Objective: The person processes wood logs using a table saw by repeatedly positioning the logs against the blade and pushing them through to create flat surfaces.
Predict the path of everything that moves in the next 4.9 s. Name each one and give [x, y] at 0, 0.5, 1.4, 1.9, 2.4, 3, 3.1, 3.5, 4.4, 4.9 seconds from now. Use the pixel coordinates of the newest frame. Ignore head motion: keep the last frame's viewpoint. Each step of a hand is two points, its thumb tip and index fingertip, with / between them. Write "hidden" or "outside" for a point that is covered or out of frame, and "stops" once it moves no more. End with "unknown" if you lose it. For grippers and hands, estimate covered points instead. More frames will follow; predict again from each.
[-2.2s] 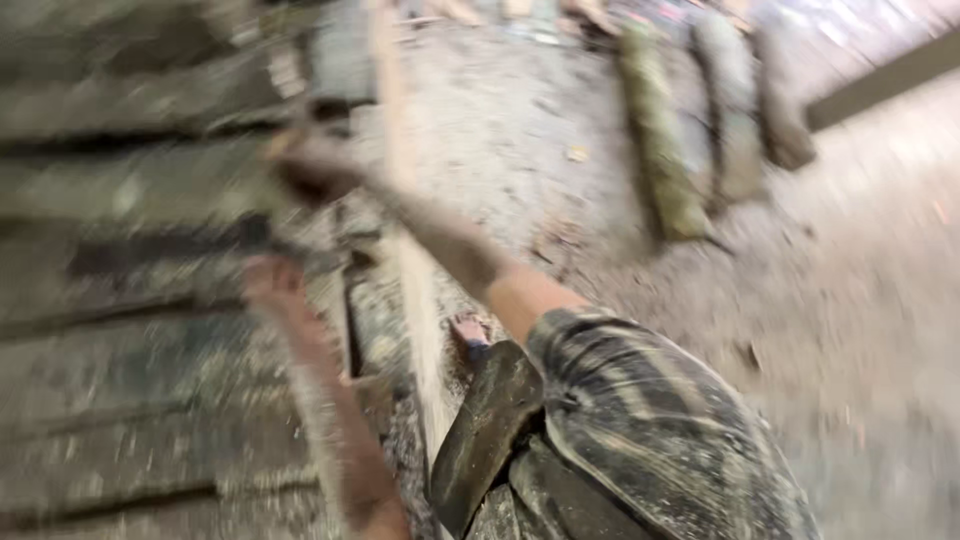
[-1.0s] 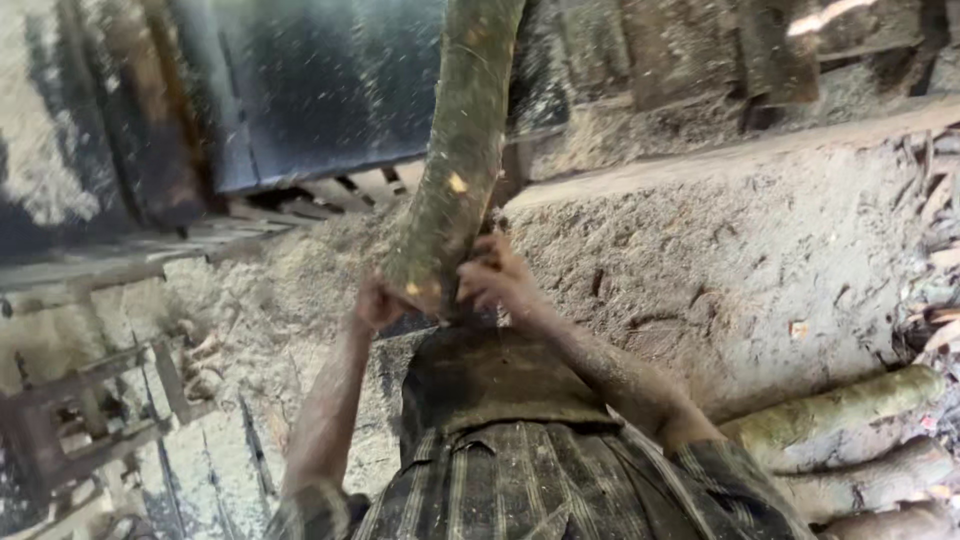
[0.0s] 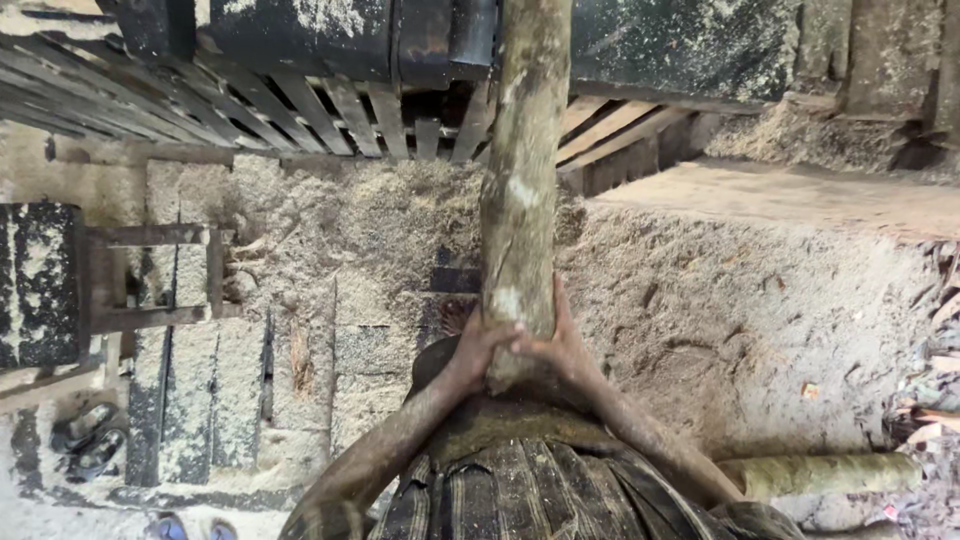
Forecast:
thin greenish log: [525, 180] [516, 153] [527, 25] outside outside outside outside outside [516, 199] [520, 178]
left hand: [517, 322]/[513, 303] [517, 300]/[509, 275] [516, 156]/[510, 157] [513, 39]/[504, 67] outside outside outside outside [486, 401]/[464, 329] [475, 392]/[456, 324]
right hand: [509, 347]/[564, 268] [505, 326]/[562, 249] [503, 182]/[566, 108] [519, 58]/outside outside outside outside outside [485, 361]/[549, 282] [479, 350]/[546, 274]

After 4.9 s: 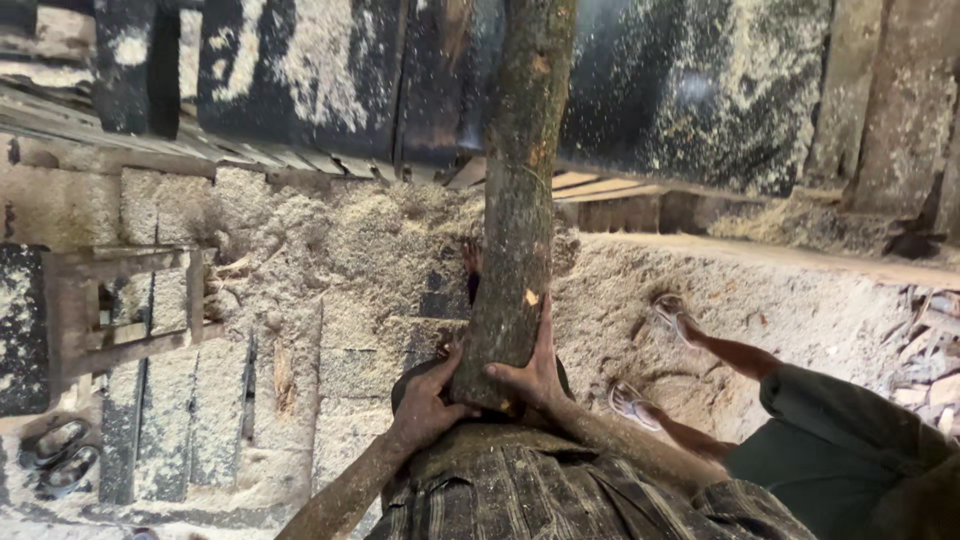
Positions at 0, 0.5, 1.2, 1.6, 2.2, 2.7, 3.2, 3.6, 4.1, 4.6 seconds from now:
thin greenish log: [522, 195] [530, 118] outside outside outside [637, 60] [529, 197] [515, 154] [480, 87] outside
left hand: [479, 415]/[459, 343] [487, 308]/[469, 264] [497, 87]/[481, 45] outside [402, 28]/outside [486, 133]/[437, 88] [505, 378]/[483, 328] [504, 347]/[464, 290] [450, 220]/[432, 178] [438, 27]/outside
right hand: [484, 370]/[552, 291] [528, 229]/[558, 192] outside outside outside [613, 59]/[678, 8] [491, 305]/[556, 237] [478, 269]/[537, 199] [480, 271]/[499, 166] [457, 92]/[492, 8]

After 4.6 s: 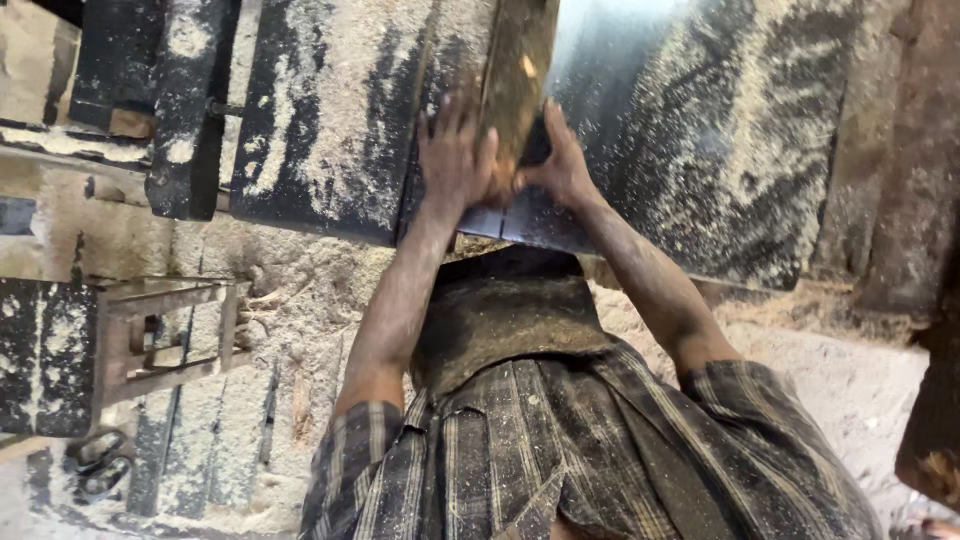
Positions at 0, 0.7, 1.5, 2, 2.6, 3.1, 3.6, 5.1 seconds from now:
thick brown log: [934, 397] [934, 397] [934, 397] [934, 397] outside outside [889, 269] outside
flat dark metal guide bar: [454, 60] [403, 126] [453, 140] [319, 159] stops
left hand: [490, 135]/[472, 96] [384, 243]/[375, 248] [417, 217]/[358, 178] [690, 337]/[688, 278] [912, 505]/[957, 487] [713, 384]/[729, 356] [718, 285]/[725, 284] [569, 539]/[619, 532]
right hand: [507, 183]/[541, 99] [560, 312]/[576, 296] [466, 172]/[485, 136] [734, 342]/[708, 329] outside [892, 462]/[901, 393] [807, 303]/[751, 292] outside/[653, 528]

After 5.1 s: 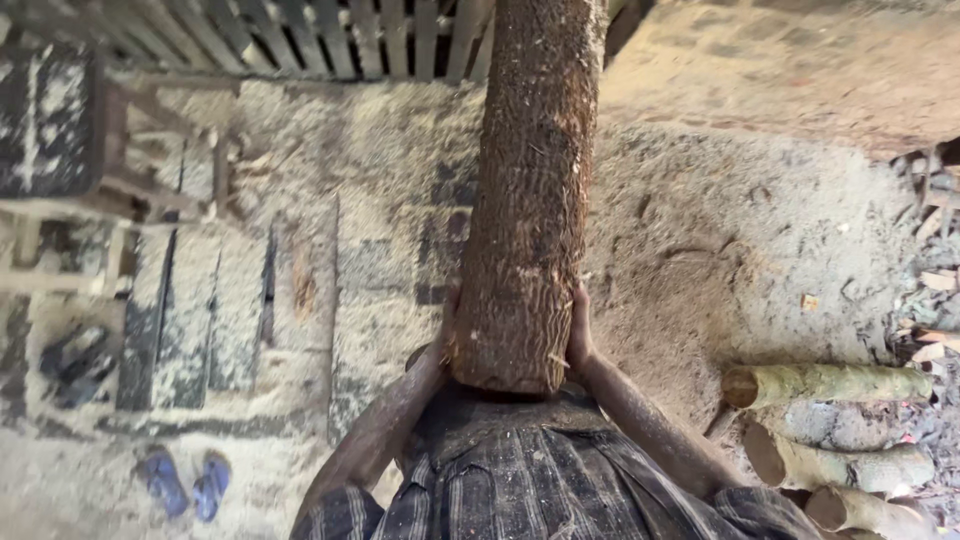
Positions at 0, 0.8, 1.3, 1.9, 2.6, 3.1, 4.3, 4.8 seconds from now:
thick brown log: [533, 187] [525, 222] [527, 217] [525, 192] [517, 147] [524, 102] outside outside
left hand: [456, 286]/[509, 283] [454, 346]/[492, 352] [455, 347]/[494, 347] [447, 331]/[481, 319] [439, 288]/[476, 287] [441, 245]/[478, 250] [458, 189]/[466, 170] [468, 92]/[454, 61]
right hand: [588, 288]/[548, 292] [579, 358]/[525, 357] [582, 358]/[527, 360] [572, 339]/[517, 340] [562, 297]/[512, 300] [567, 259]/[513, 258] [568, 178]/[529, 180] [526, 77]/[529, 54]

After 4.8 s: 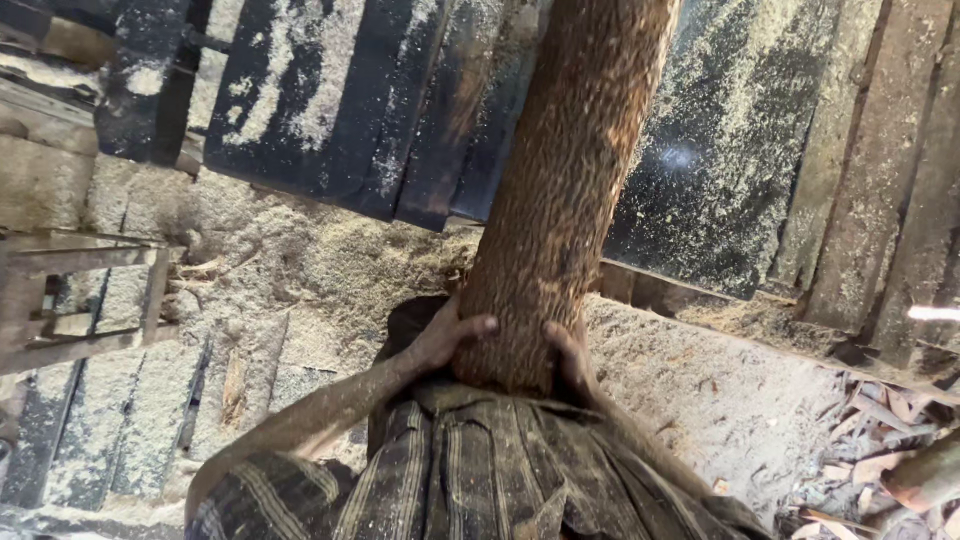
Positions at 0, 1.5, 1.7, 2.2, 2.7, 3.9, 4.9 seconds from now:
thick brown log: [562, 187] [632, 64] [664, 48] [854, 77] hidden [489, 385] outside
flat dark metal guide bar: [458, 112] [463, 138] [467, 141] [514, 214] [448, 220] stops
left hand: [493, 326]/[480, 280] [448, 228]/[433, 232] [470, 228]/[447, 198] [473, 349]/[431, 348] [510, 344]/[469, 304] [406, 455]/[438, 456] outside
right hand: [546, 329]/[545, 295] [692, 15]/[682, 15] [697, 26]/[700, 28] [483, 331]/[523, 254] [502, 258]/[511, 196] [490, 485]/[476, 458] outside

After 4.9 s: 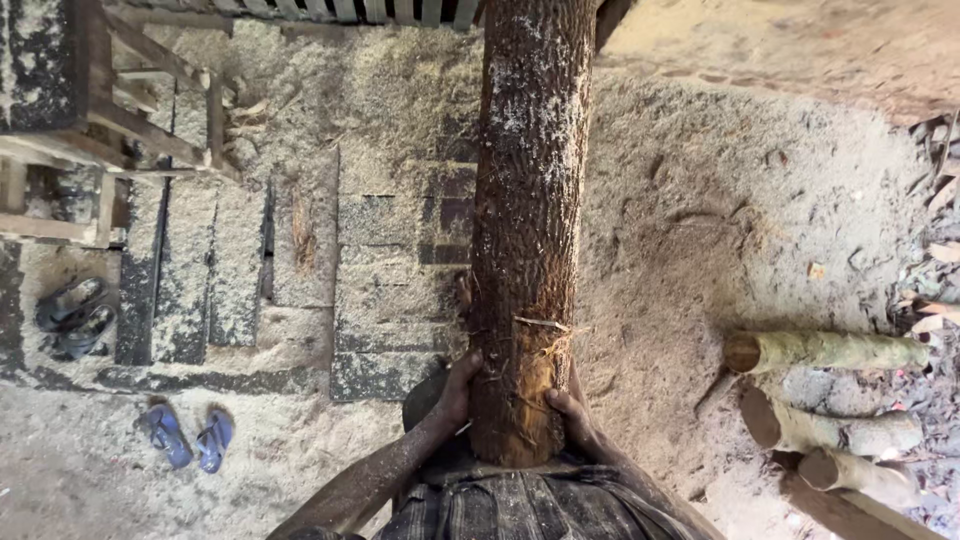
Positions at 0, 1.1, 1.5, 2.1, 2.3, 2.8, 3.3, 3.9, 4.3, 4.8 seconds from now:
thick brown log: [530, 225] [511, 166] [509, 153] [511, 108] [506, 78] outside outside outside outside outside
left hand: [474, 352]/[496, 355] [464, 331]/[484, 320] [458, 318]/[477, 318] [450, 278]/[468, 282] [445, 258]/[467, 260] [437, 190]/[459, 193] [431, 89]/[459, 109] [440, 55]/outside outside outside
right hand: [547, 393]/[565, 348] [540, 367]/[560, 324] [533, 354]/[553, 313] [526, 314]/[549, 276] [524, 294]/[546, 261] [514, 227]/[541, 198] [509, 143]/[541, 132] [493, 67]/outside outside outside

